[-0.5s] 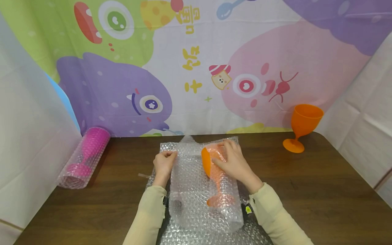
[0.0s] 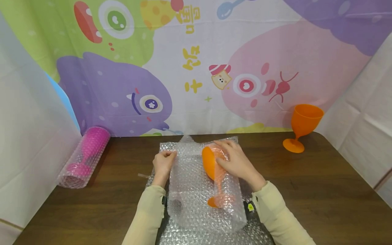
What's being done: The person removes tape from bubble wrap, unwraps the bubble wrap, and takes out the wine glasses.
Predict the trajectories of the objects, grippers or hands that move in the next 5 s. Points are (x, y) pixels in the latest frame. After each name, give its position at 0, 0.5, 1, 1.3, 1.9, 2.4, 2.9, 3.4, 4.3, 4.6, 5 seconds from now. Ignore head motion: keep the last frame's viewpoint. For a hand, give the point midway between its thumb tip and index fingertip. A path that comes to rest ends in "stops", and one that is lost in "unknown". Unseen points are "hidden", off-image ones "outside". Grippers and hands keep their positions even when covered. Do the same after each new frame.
orange plastic wine glass: (216, 173) (217, 174) (220, 173) (222, 173) (224, 173) (226, 173) (226, 173) (228, 174) (218, 175) stops
left hand: (174, 152) (174, 152) (173, 152) (173, 152) (172, 152) (172, 152) (172, 153) (172, 154) (166, 157) stops
right hand: (213, 148) (219, 148) (222, 146) (226, 145) (230, 144) (235, 143) (240, 144) (244, 146) (250, 149) (251, 153) (251, 154)

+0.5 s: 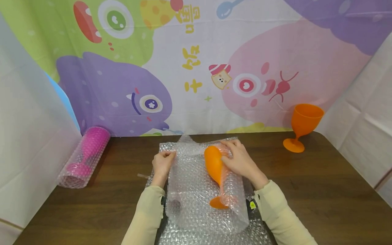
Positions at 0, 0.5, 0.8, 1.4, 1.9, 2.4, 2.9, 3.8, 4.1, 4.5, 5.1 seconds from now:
orange plastic wine glass: (217, 174) (220, 173) (222, 173) (224, 173) (226, 173) (226, 173) (228, 173) (218, 174) stops
clear bubble wrap sheet: (206, 186) (207, 186) (206, 186) (206, 186) (206, 185) (207, 185) (209, 185) (212, 185) stops
left hand: (174, 152) (173, 152) (173, 152) (172, 152) (172, 152) (172, 153) (172, 154) (166, 157) (166, 157) (169, 157) (170, 152)
right hand: (219, 148) (222, 145) (226, 145) (230, 144) (235, 143) (240, 143) (244, 145) (250, 149) (251, 153) (251, 154) (253, 143)

